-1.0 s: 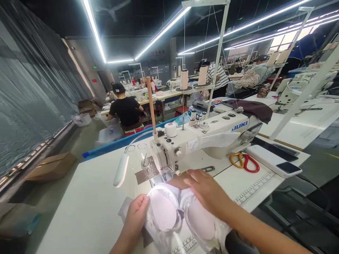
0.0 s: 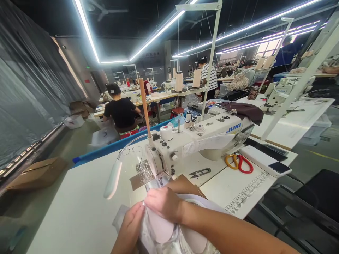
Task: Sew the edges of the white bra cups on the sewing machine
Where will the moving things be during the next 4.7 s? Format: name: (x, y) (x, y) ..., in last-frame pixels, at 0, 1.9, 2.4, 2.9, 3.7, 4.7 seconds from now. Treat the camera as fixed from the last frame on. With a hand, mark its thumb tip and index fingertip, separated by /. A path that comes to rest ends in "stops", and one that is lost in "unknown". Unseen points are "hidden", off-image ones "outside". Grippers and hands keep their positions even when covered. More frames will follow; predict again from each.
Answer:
white lace bra: (175, 227) (177, 226) (177, 225) (177, 226) (170, 230) (170, 233)

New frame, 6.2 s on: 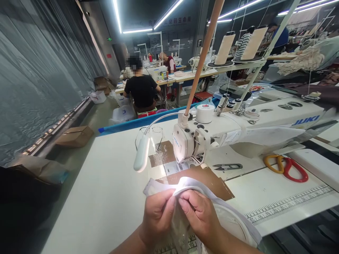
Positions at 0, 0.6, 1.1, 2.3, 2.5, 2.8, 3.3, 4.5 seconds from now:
white lace bra: (193, 208) (195, 209) (197, 212) (197, 212) (198, 213) (197, 212) (195, 210) (190, 234)
left hand: (175, 199)/(186, 195) (175, 207)/(182, 196) (175, 210)/(181, 196) (175, 209)/(181, 197) (175, 211)/(182, 198) (176, 210)/(182, 196) (174, 207)/(180, 193) (174, 198)/(175, 198)
right hand: (183, 197)/(180, 206) (184, 200)/(181, 207) (185, 199)/(184, 208) (189, 204)/(177, 208) (188, 204)/(179, 210) (186, 202)/(180, 208) (184, 199)/(187, 207) (178, 192)/(183, 199)

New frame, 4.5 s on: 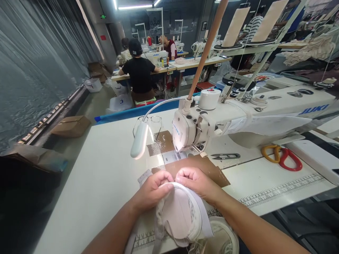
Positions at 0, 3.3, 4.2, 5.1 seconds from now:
hand sewing needle with thread: hidden hidden (194, 203) (188, 174)
left hand: (172, 184)/(173, 185) (174, 196)/(177, 196) (170, 203)/(179, 197) (169, 204)/(179, 198)
right hand: (176, 179)/(181, 186) (277, 167)/(274, 166) (205, 208)/(196, 206) (193, 176)/(193, 183)

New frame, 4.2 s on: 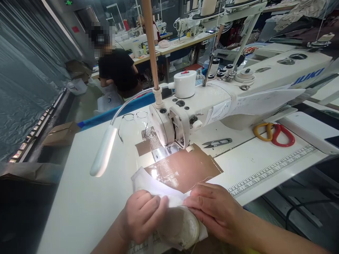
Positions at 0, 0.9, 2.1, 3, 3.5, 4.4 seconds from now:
hand sewing needle with thread: (182, 205) (173, 175) (180, 204) (180, 203) (179, 203) (177, 190)
left hand: (159, 206)/(167, 199) (159, 207)/(167, 201) (161, 207)/(168, 200) (159, 206)/(168, 198) (160, 205)/(167, 197) (165, 203)/(174, 198)
right hand: (194, 208)/(184, 208) (178, 176)/(179, 184) (193, 203)/(185, 206) (191, 201)/(184, 205) (192, 202)/(184, 204) (192, 194)/(190, 200)

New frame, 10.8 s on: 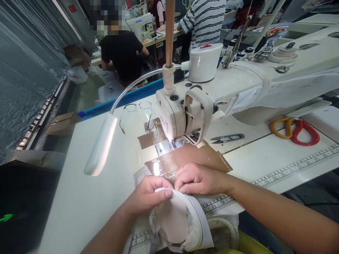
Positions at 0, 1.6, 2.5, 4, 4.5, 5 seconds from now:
white lace bra: (180, 221) (197, 199) (184, 195) (197, 197) (195, 196) (186, 199)
left hand: (173, 192)/(172, 197) (153, 168)/(156, 177) (156, 168)/(161, 176) (158, 169)/(160, 179) (158, 170)/(162, 176) (159, 170)/(161, 181)

